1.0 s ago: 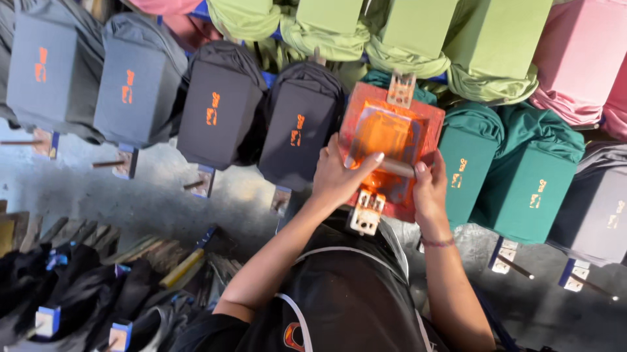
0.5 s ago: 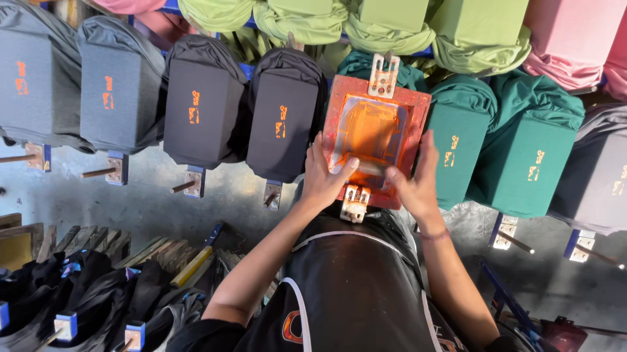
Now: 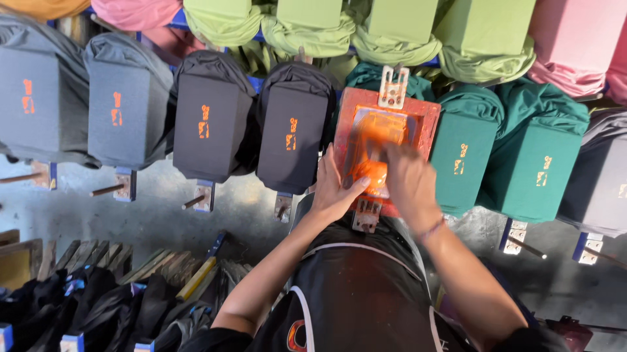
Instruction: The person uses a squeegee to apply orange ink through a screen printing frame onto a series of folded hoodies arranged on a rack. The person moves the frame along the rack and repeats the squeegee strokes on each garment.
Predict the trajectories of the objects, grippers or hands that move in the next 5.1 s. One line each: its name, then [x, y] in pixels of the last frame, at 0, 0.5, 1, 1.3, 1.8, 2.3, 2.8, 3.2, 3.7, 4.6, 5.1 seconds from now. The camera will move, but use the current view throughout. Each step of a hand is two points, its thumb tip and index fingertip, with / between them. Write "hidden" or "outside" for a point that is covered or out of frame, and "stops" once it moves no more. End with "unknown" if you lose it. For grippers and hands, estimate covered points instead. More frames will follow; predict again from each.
red screen printing frame: [384, 152] [382, 153] [466, 177] [485, 161] [489, 172] [488, 171] [478, 172] [553, 194] [572, 184] [578, 182] [574, 187]
wooden-handled squeegee: [380, 147] [379, 180] [468, 190] [483, 178] [489, 195] [479, 188] [475, 199] [554, 211] [568, 205] [577, 203] [568, 213]
left hand: [370, 182]/[330, 145] [371, 186]/[330, 145] [483, 191]/[413, 157] [499, 182]/[432, 153] [488, 197]/[424, 163] [485, 202]/[426, 159] [480, 204]/[423, 163] [598, 215]/[501, 175] [609, 210]/[527, 178] [617, 208]/[531, 172] [584, 213]/[513, 176]
right hand: [397, 163]/[386, 155] [403, 187]/[433, 157] [495, 194]/[513, 177] [507, 175]/[522, 154] [486, 219]/[544, 160] [487, 199]/[473, 188] [503, 205]/[520, 165] [579, 209]/[587, 192] [585, 198]/[594, 173] [603, 202]/[602, 171] [596, 214]/[613, 180]

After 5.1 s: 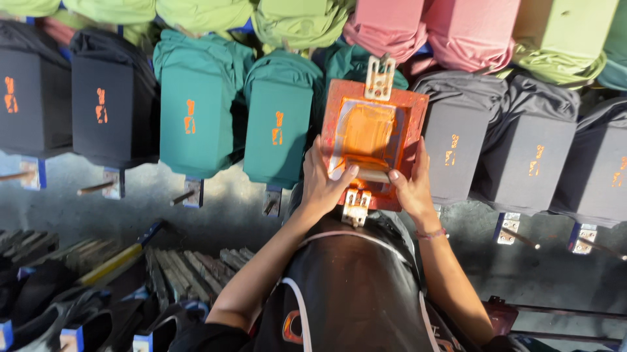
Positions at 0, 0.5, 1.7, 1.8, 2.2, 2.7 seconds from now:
red screen printing frame: [371, 145] [371, 145] [469, 157] [471, 154] [483, 160] [477, 160]
wooden-handled squeegee: [367, 172] [378, 128] [471, 170] [473, 169] [480, 188] [461, 158]
left hand: [358, 168]/[318, 137] [359, 175]/[319, 135] [483, 172]/[415, 144] [485, 172]/[418, 143] [481, 183]/[419, 150] [471, 190]/[415, 149]
right hand: [391, 172]/[424, 139] [393, 140]/[377, 127] [500, 165]/[513, 151] [495, 163]/[512, 145] [488, 195]/[541, 142] [477, 174]/[465, 164]

